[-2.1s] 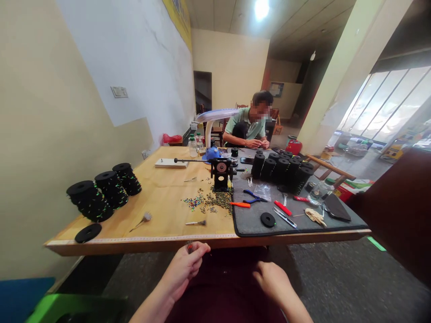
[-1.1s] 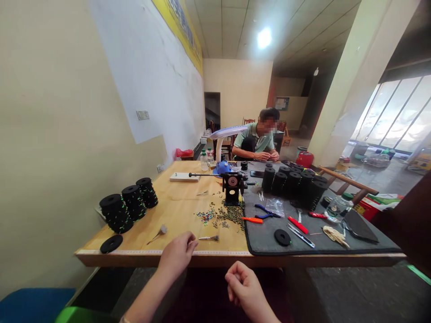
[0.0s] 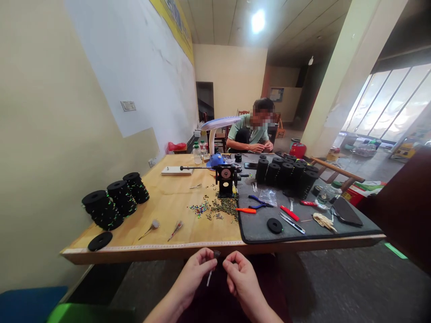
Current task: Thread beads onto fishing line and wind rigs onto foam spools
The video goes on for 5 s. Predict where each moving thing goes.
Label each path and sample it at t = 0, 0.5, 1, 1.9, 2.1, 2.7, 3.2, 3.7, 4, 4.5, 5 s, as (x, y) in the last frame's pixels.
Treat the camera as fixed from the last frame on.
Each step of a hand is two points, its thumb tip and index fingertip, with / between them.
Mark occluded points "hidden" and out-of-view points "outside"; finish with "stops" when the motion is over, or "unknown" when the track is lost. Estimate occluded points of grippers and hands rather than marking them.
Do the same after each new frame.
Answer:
dark disc threader with silver stoppers: (214, 261) (219, 273) (216, 272) (213, 270) (213, 268) (218, 273) (217, 273) (217, 272) (215, 271) (216, 277) (215, 277)
left hand: (217, 260)/(214, 263) (223, 275)/(217, 279) (225, 273)/(221, 274) (223, 269)/(219, 275) (223, 270)/(219, 275) (226, 277)/(224, 282) (227, 276)/(224, 282) (225, 275)/(223, 282) (221, 270)/(222, 280) (223, 282)/(223, 287) (224, 280)/(224, 286)
right hand: (224, 259)/(227, 266) (219, 266)/(224, 274) (222, 264)/(226, 273) (220, 275)/(225, 285) (221, 274)/(226, 284) (226, 265)/(228, 275) (229, 263)/(231, 274) (228, 264)/(231, 276) stops

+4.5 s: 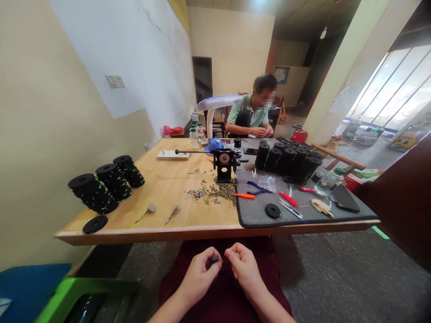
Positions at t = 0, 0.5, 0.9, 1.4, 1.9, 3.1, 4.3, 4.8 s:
dark disc threader with silver stoppers: (213, 259) (212, 259) (207, 256) (202, 254) (203, 253) (221, 253) stops
left hand: (220, 263)/(220, 267) (221, 261)/(221, 266) (220, 253)/(220, 255) (214, 254)/(215, 253) (220, 249)/(217, 257) (222, 253)/(221, 254) (225, 252)/(220, 261) (226, 254)/(221, 260)
right hand: (225, 248)/(231, 258) (224, 248)/(230, 259) (221, 262)/(225, 266) (228, 254)/(232, 259) (220, 259)/(223, 261) (225, 247)/(229, 256) stops

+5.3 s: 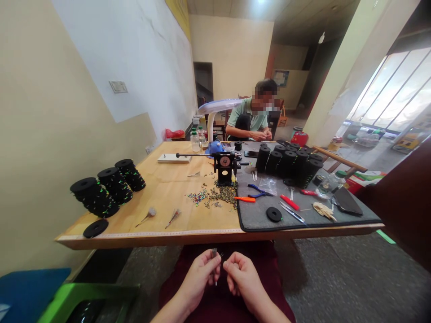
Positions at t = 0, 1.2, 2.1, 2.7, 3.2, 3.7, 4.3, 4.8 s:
right hand: (223, 259)/(228, 269) (225, 259)/(228, 268) (224, 260)/(228, 270) (225, 257)/(228, 268) (228, 251)/(231, 261) (229, 251)/(230, 260) (225, 258)/(226, 261) (225, 256)/(227, 263)

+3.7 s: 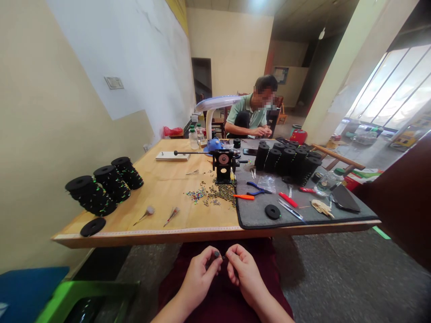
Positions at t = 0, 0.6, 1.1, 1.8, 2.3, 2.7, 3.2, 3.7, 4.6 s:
dark disc threader with silver stoppers: (216, 255) (215, 253) (218, 255) (217, 256) (216, 256) (216, 255) (213, 258) (208, 255) (204, 255)
right hand: (228, 249)/(228, 257) (223, 255)/(225, 258) (223, 254)/(225, 260) (229, 250)/(231, 257) (231, 247)/(233, 253) (233, 246)/(234, 254) (231, 248)/(233, 255) (220, 268)/(224, 272) (224, 257)/(229, 264)

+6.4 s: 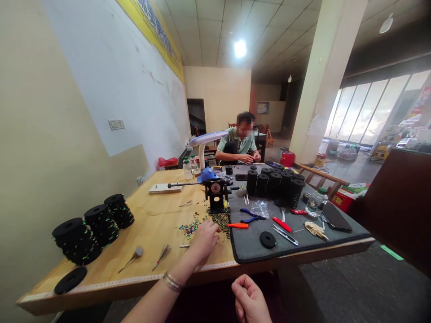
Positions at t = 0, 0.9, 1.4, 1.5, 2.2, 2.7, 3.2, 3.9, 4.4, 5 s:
left hand: (217, 236)/(219, 234) (217, 282)/(216, 284) (217, 287)/(218, 285) (217, 286)/(218, 285) (218, 285)/(219, 286) (217, 285)/(219, 288) stops
right hand: (235, 281)/(236, 289) (224, 291)/(226, 304) (218, 292)/(223, 306) stops

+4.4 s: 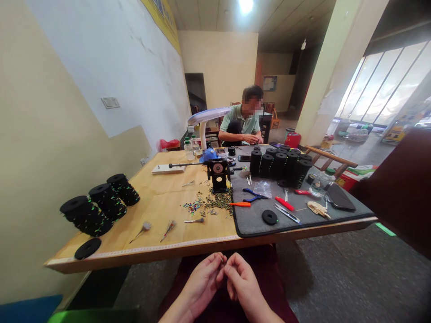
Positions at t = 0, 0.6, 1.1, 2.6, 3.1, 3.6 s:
left hand: (221, 256)/(223, 259) (222, 257)/(223, 260) (224, 257)/(225, 263) (207, 249)/(202, 249) (232, 245)/(227, 256) (223, 258)/(223, 268)
right hand: (225, 262)/(229, 271) (224, 262)/(228, 272) (223, 261)/(227, 270) (236, 264)/(236, 272) (238, 260)/(232, 249) (218, 271)/(225, 277)

